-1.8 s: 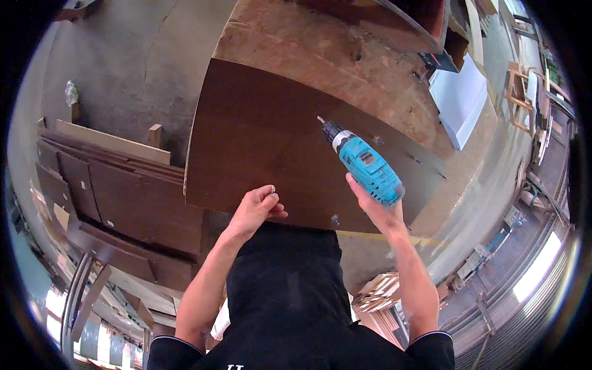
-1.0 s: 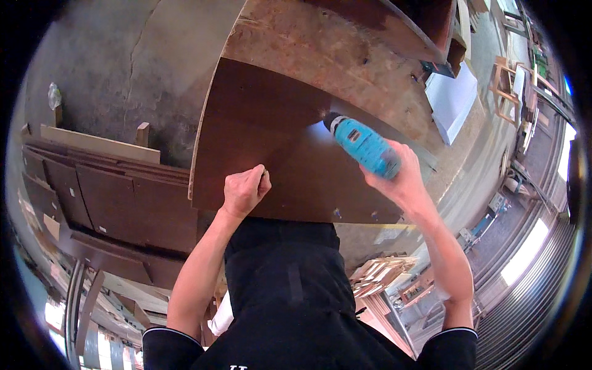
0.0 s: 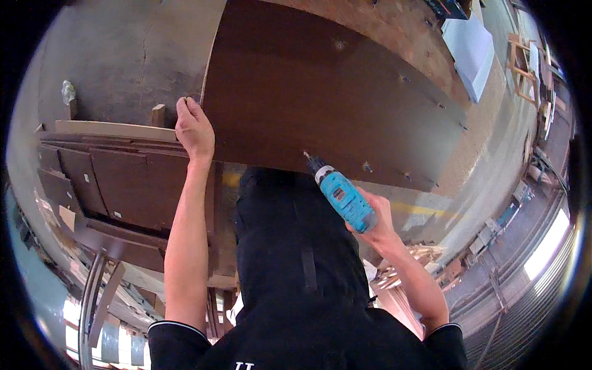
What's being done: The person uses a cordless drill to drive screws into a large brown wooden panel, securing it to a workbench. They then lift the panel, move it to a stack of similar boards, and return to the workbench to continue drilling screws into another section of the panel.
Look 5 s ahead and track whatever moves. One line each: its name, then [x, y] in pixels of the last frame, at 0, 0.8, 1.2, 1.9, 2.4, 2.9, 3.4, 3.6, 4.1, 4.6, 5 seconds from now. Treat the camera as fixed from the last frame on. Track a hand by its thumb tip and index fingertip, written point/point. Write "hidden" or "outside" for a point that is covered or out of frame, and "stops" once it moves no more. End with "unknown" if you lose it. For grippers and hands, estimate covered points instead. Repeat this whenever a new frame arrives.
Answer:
teal cordless drill: [343, 197] [335, 191] [382, 181] [402, 159] [407, 137] [419, 74] [415, 66] [415, 66] [414, 66] [413, 65] [407, 67]
small metal screw: hidden [185, 97] [276, 100] [326, 107] [342, 73] [343, 54] [346, 53] [345, 53] [339, 39] stops
left hand: [191, 99]/[188, 99] [190, 96]/[189, 97] [274, 98]/[286, 104] [313, 88]/[325, 92] [345, 66]/[353, 70] [343, 48]/[352, 51] [342, 48]/[349, 50] [342, 47]/[349, 49] [354, 27]/[376, 39] [366, 27]/[378, 44] [359, 29]/[372, 44]
right hand: [348, 212]/[347, 197] [338, 209]/[346, 197] [362, 202]/[368, 193] [386, 178]/[391, 171] [420, 135]/[422, 118] [409, 93]/[409, 86] [416, 88]/[421, 83] [419, 88]/[424, 82] [425, 90]/[422, 72] [425, 85]/[427, 68] [420, 81]/[421, 64]

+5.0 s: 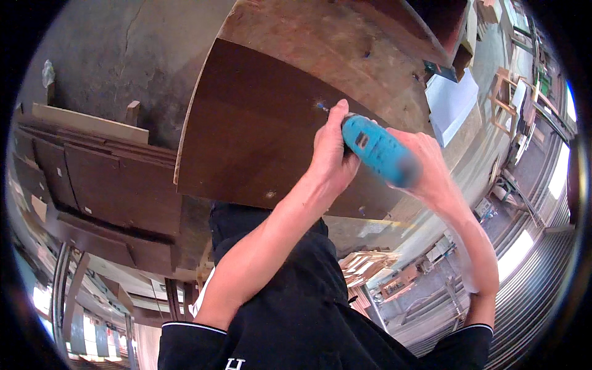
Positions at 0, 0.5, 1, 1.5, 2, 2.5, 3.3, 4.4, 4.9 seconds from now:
teal cordless drill: [377, 150] [383, 184] [345, 219] [320, 239] [295, 257] [302, 254] [299, 241] [312, 238] [316, 259]
small metal screw: hidden hidden hidden hidden hidden hidden [243, 185] [271, 215] [276, 212]
left hand: [344, 101]/[352, 116] [344, 68]/[330, 65] [311, 39]/[316, 29] [322, 62]/[322, 50] [329, 51]/[319, 43] [324, 58]/[322, 54] [247, 193]/[248, 184] [267, 206]/[273, 214] [269, 202]/[277, 209]
right hand: [385, 165]/[391, 151] [383, 197]/[389, 179] [347, 229]/[349, 216] [316, 250]/[321, 239] [291, 267]/[296, 255] [296, 264]/[302, 258] [294, 253]/[299, 245] [303, 253]/[308, 248] [305, 267]/[309, 267]

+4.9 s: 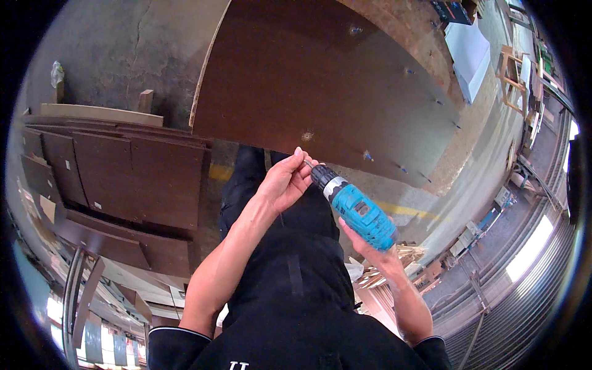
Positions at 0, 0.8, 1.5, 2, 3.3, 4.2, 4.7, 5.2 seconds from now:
teal cordless drill: [358, 212] [362, 204] [363, 190] [361, 192] [355, 192] [381, 202] [422, 181] [411, 147]
small metal screw: [304, 159] [313, 147] [317, 141] [318, 144] [306, 139] [300, 134] stops
left hand: [295, 148]/[305, 155] [311, 142]/[318, 148] [312, 137]/[318, 140] [316, 137]/[321, 142] [331, 147]/[340, 159] [413, 36]/[404, 25] [408, 22]/[404, 19] [327, 42]/[329, 57]
right hand: [345, 225]/[350, 224] [353, 220]/[358, 211] [360, 214]/[364, 194] [367, 210]/[372, 192] [363, 203]/[369, 188] [384, 218]/[388, 190] [421, 197]/[425, 175] [406, 163]/[410, 148]

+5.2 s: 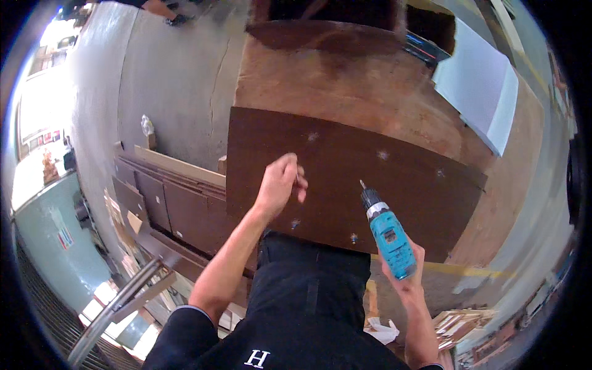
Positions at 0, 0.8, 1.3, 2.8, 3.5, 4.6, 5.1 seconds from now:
teal cordless drill: [389, 239] [281, 148] [262, 139] [251, 244] [274, 216] [280, 210] [280, 148]
small metal screw: hidden [254, 188] hidden hidden [249, 165] [272, 173] [285, 135]
left hand: [297, 158]/[303, 169] [238, 185]/[242, 185] [240, 174]/[243, 175] [238, 170]/[243, 171] [228, 164]/[235, 169] [249, 160]/[253, 162] [267, 131]/[269, 131]
right hand: [381, 255]/[387, 240] [269, 161]/[276, 161] [262, 157]/[268, 146] [259, 253]/[263, 245] [263, 232]/[259, 225] [268, 232]/[267, 217] [267, 170]/[274, 172]

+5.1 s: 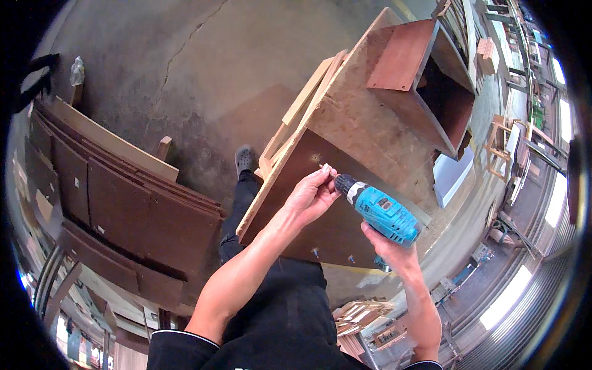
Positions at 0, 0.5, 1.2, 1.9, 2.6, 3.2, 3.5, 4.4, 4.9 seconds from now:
teal cordless drill: [381, 211] [379, 206] [373, 202] [365, 204] [357, 266] [381, 270] [391, 263] [355, 261] [318, 271]
left hand: [325, 167]/[329, 169] [320, 161]/[327, 165] [320, 157]/[325, 158] [314, 187]/[315, 199] [439, 102]/[432, 94] [395, 74]/[390, 69] [411, 88]/[405, 83] [340, 274]/[337, 268] [324, 280]/[328, 274]
right hand: [364, 226]/[367, 227] [364, 222]/[367, 216] [365, 221]/[371, 213] [374, 215]/[376, 199] [355, 283]/[361, 263] [375, 283]/[379, 271] [386, 271]/[386, 265] [334, 275]/[336, 266] [308, 281]/[310, 273]

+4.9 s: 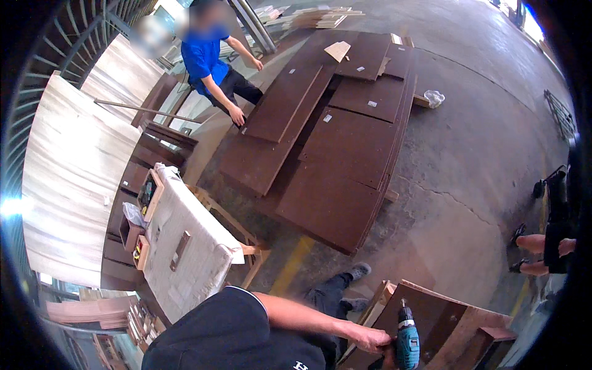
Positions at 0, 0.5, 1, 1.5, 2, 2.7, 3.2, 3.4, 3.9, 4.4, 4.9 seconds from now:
teal cordless drill: [407, 341] [384, 367] [373, 365] [377, 364] [397, 355] [403, 345] [406, 343] [404, 341] [403, 339] [414, 329] [415, 322]
small metal screw: hidden hidden [387, 314] [391, 312] [400, 307] [401, 306] [402, 305] [402, 305] [402, 305] [414, 291] [422, 293]
left hand: [382, 352]/[386, 352] [390, 317]/[389, 321] [390, 306]/[392, 311] [393, 302]/[396, 307] [401, 307]/[401, 312] [400, 306]/[403, 309] [402, 305]/[404, 308] [401, 304]/[403, 309] [403, 304]/[404, 309] [421, 342]/[429, 323] [418, 330]/[422, 316]
right hand: [390, 339]/[394, 338] [372, 364]/[376, 364] [359, 366]/[368, 362] [363, 365]/[372, 361] [385, 357]/[394, 351] [391, 349]/[398, 346] [394, 347]/[402, 343] [396, 347]/[405, 342] [396, 349]/[406, 343] [403, 340]/[413, 338] [406, 335]/[415, 331]

